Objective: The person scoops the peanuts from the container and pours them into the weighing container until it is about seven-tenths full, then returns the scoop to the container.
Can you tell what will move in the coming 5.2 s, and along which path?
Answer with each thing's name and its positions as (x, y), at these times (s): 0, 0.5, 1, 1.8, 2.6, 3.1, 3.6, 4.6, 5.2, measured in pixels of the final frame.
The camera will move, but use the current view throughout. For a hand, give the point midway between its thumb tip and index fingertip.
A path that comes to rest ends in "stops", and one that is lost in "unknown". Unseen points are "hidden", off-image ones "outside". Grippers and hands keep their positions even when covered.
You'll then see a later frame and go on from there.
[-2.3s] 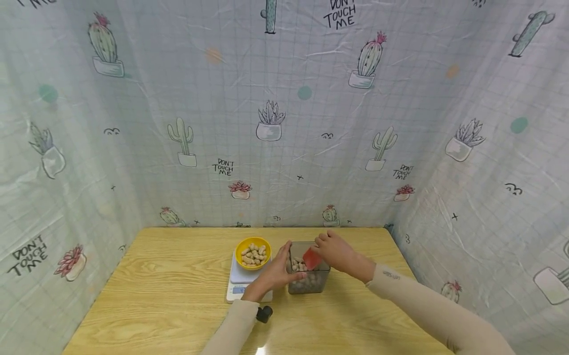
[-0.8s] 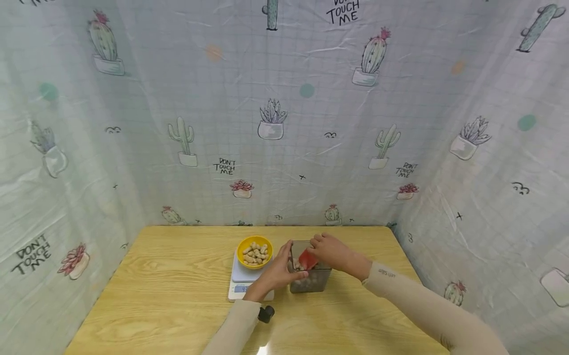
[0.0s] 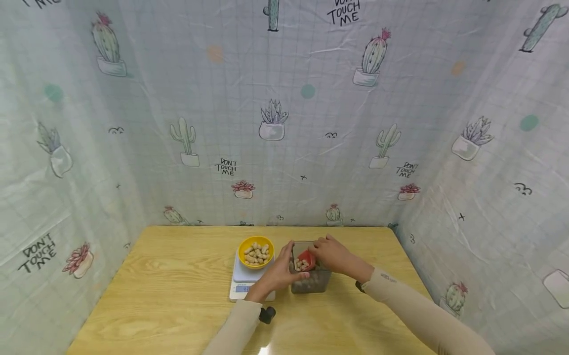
pink plastic scoop: (307, 260) (305, 259) (307, 257) (310, 252) (319, 237) (315, 232) (299, 232) (275, 235) (268, 244)
left hand: (299, 257) (300, 257) (298, 257) (298, 257) (295, 249) (273, 235) (253, 238) (249, 255) (250, 254)
right hand: (312, 257) (310, 257) (315, 256) (321, 253) (331, 239) (326, 233) (311, 232) (283, 233) (275, 240)

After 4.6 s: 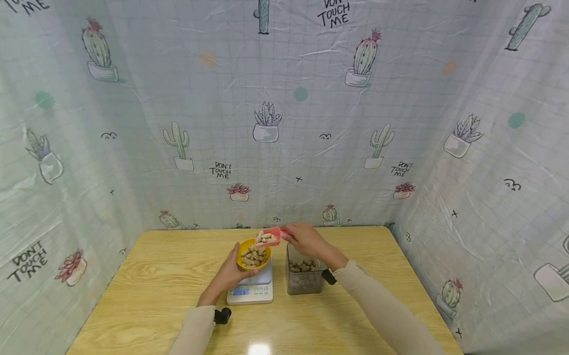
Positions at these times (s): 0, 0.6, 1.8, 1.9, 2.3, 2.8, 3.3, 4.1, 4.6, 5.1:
pink plastic scoop: (270, 237) (264, 246) (277, 233) (281, 233) (300, 239) (311, 254) (313, 260) (311, 266) (306, 266) (301, 262)
left hand: (245, 257) (246, 256) (245, 246) (248, 245) (267, 247) (288, 257) (293, 264) stops
right hand: (278, 235) (271, 242) (288, 232) (291, 234) (312, 241) (324, 253) (322, 256) (316, 264) (313, 265) (308, 260)

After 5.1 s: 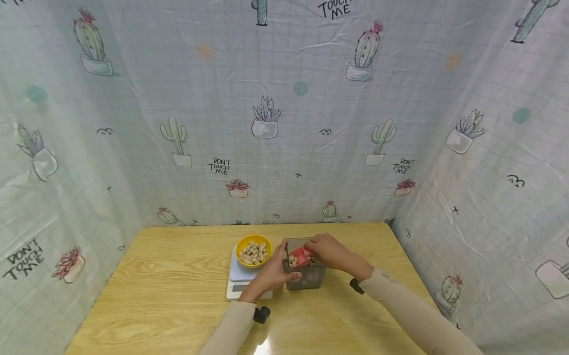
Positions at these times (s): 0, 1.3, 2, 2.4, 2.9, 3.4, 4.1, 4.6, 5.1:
pink plastic scoop: (300, 256) (310, 242) (302, 228) (293, 225) (278, 226) (272, 235) (271, 237) (285, 233) (307, 247)
left hand: (292, 257) (290, 256) (271, 242) (257, 238) (247, 245) (247, 252) (247, 256) (245, 249) (247, 244)
right hand: (307, 255) (321, 242) (312, 229) (304, 225) (288, 227) (279, 233) (277, 234) (296, 233) (318, 249)

